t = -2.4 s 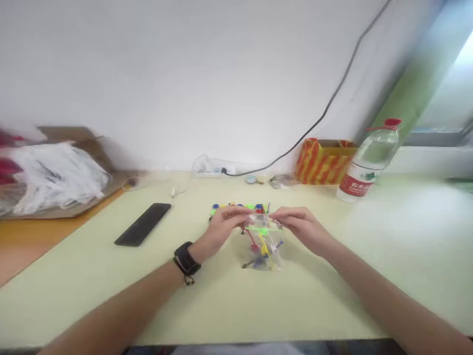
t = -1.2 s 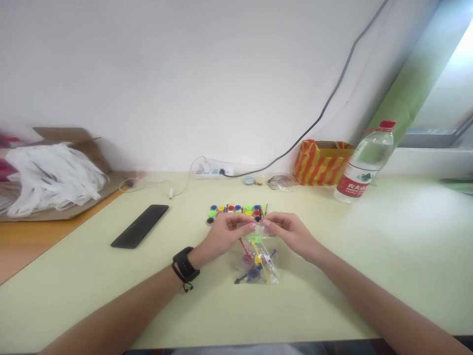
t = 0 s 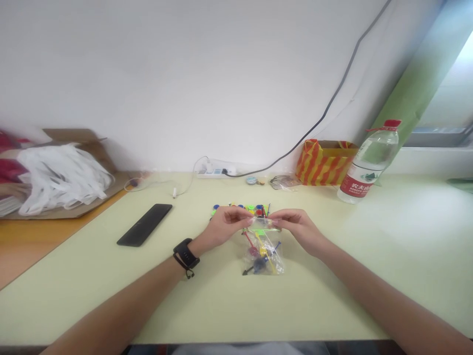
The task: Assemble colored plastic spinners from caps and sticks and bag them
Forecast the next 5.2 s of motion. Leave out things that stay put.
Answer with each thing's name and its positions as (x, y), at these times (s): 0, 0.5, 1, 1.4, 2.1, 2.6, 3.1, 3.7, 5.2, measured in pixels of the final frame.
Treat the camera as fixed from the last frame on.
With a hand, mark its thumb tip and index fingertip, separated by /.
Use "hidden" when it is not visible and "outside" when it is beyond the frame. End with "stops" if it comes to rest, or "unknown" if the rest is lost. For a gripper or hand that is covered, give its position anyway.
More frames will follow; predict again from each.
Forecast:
clear plastic bag of spinners: (262, 249) (261, 244) (260, 241) (260, 240) (261, 243) (264, 251) (264, 261) (267, 274) (286, 277)
left hand: (254, 222)/(255, 219) (252, 221)/(253, 214) (248, 218)/(252, 217) (251, 220)/(248, 220) (250, 223)/(254, 222) (260, 230)/(262, 230) (262, 237)/(263, 237) (265, 246)/(261, 250) (263, 249)/(245, 252)
right hand: (272, 222)/(268, 220) (271, 220)/(268, 215) (275, 218)/(270, 219) (271, 219)/(270, 218) (269, 221)/(263, 222) (266, 229)/(263, 233) (264, 234)/(271, 245) (264, 248)/(274, 255) (285, 247)/(296, 253)

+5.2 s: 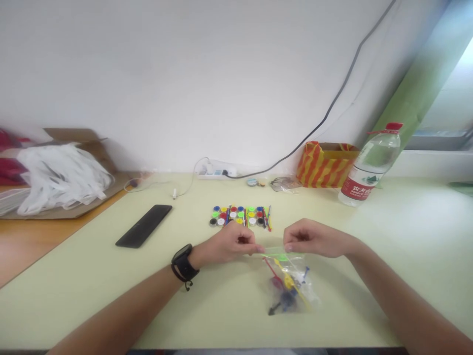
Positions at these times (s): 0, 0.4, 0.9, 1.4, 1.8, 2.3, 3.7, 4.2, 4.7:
clear plastic bag of spinners: (288, 283) (317, 205) (335, 216) stops
white plastic cap: (252, 221) (252, 221) (252, 221) (252, 221) (253, 222) (260, 240) (261, 246) (259, 236) (259, 231)
white plastic stick: hidden hidden hidden hidden hidden hidden (274, 219) (274, 222) (254, 234)
left hand: (264, 252)/(246, 255) (263, 254)/(246, 260) (263, 254)/(249, 260) (249, 226)/(253, 215) (250, 234)/(258, 222) (258, 244)/(264, 243) (261, 249)/(262, 247) (264, 242)/(263, 235) (263, 238)/(264, 230)
right hand: (286, 251)/(297, 256) (330, 196)/(332, 202) (306, 212)/(307, 215) (275, 226)/(266, 215) (279, 225)/(270, 219) (273, 231)/(266, 227) (278, 217)/(276, 219) (277, 219)/(278, 224) (270, 234)/(261, 232)

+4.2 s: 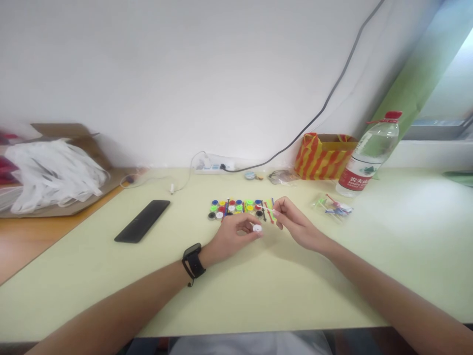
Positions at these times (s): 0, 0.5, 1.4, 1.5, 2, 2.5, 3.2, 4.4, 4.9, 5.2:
white plastic stick: (272, 214) (253, 227) (252, 227) (255, 228) (258, 229) (261, 233) (258, 227) (262, 224) (260, 227) (262, 231)
left hand: (263, 234)/(261, 228) (261, 230)/(262, 222) (260, 230)/(257, 225) (260, 231)/(258, 228) (261, 233)/(255, 233) (262, 231)/(259, 226) (258, 224)/(256, 218) (257, 222)/(255, 215) (258, 225)/(257, 218) (261, 229)/(261, 222)
right hand: (275, 211)/(276, 216) (268, 226)/(259, 224) (270, 228)/(261, 227) (271, 229)/(261, 227) (269, 229)/(265, 228) (271, 222)/(267, 218) (268, 222)/(278, 232) (267, 228)/(267, 235) (266, 222)/(271, 223) (266, 226)/(263, 224)

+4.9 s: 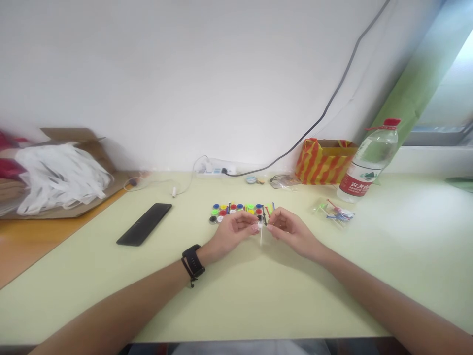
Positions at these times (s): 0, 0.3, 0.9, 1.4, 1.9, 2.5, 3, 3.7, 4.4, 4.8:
right hand: (267, 226)/(272, 227) (267, 230)/(264, 228) (271, 227)/(289, 244) (268, 228)/(273, 228) (269, 227)/(274, 227) (268, 228)/(275, 230) (270, 229)/(265, 221) (274, 232)/(268, 227) (271, 225)/(289, 234) (267, 230)/(287, 239)

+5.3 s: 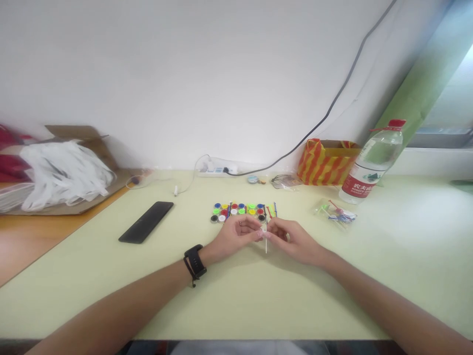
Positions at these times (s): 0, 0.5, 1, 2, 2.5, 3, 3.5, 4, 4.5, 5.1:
white plastic cap: (265, 230) (266, 225) hidden hidden hidden hidden (300, 212) stops
white plastic stick: (266, 237) (266, 225) hidden hidden (297, 212) (299, 207) (301, 211) stops
black plastic cap: (262, 217) (262, 217) (262, 217) (264, 219) (264, 228) (265, 237) (263, 239) (264, 240) (263, 243) (253, 222)
black plastic stick: (266, 213) (266, 213) (266, 213) (266, 213) (266, 213) (266, 213) (266, 213) (266, 213) (267, 223) (269, 218)
left hand: (264, 235)/(262, 230) (263, 237)/(263, 228) (256, 237)/(263, 222) (263, 251)/(269, 226) (263, 249)/(272, 234) (261, 240)/(272, 240) (261, 245)/(270, 240) (263, 245)/(271, 244) (264, 249)/(268, 245) (259, 227)/(258, 221)
right hand: (265, 237)/(270, 241) (271, 224)/(278, 235) (293, 214)/(299, 221) (297, 220)/(303, 229) (298, 215)/(303, 222) (299, 213)/(306, 222) (305, 202)/(312, 216) (286, 209)/(285, 210) (274, 225)/(268, 226) (281, 217)/(279, 222)

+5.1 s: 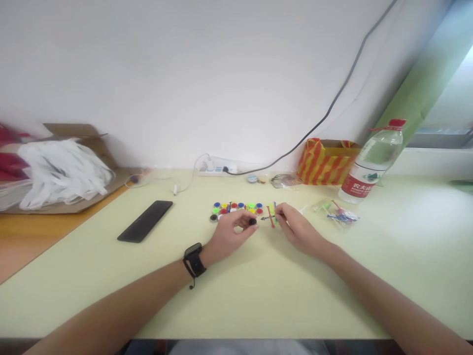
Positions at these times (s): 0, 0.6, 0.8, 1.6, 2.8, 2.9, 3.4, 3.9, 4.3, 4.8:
black plastic cap: (253, 222) (257, 225) (258, 227) (260, 231) (261, 224) (260, 225) (255, 215) (257, 218) (264, 229) (289, 203)
black plastic stick: (269, 218) (255, 228) (255, 229) (256, 237) (264, 228) (264, 230) (255, 216) (257, 222) (265, 230) (286, 200)
left hand: (258, 227)/(257, 220) (262, 232)/(265, 222) (262, 234)/(265, 225) (261, 234)/(266, 232) (262, 230)/(260, 222) (263, 230)/(260, 222) (253, 218)/(251, 212) (256, 222)/(254, 221) (263, 236)/(262, 234) (260, 228)/(258, 230)
right hand: (280, 217)/(279, 222) (270, 230)/(260, 226) (270, 231)/(261, 226) (269, 229)/(267, 230) (270, 225)/(275, 231) (271, 224)/(274, 229) (276, 216)/(280, 221) (275, 220)/(278, 224) (266, 238)/(267, 235) (287, 208)/(286, 205)

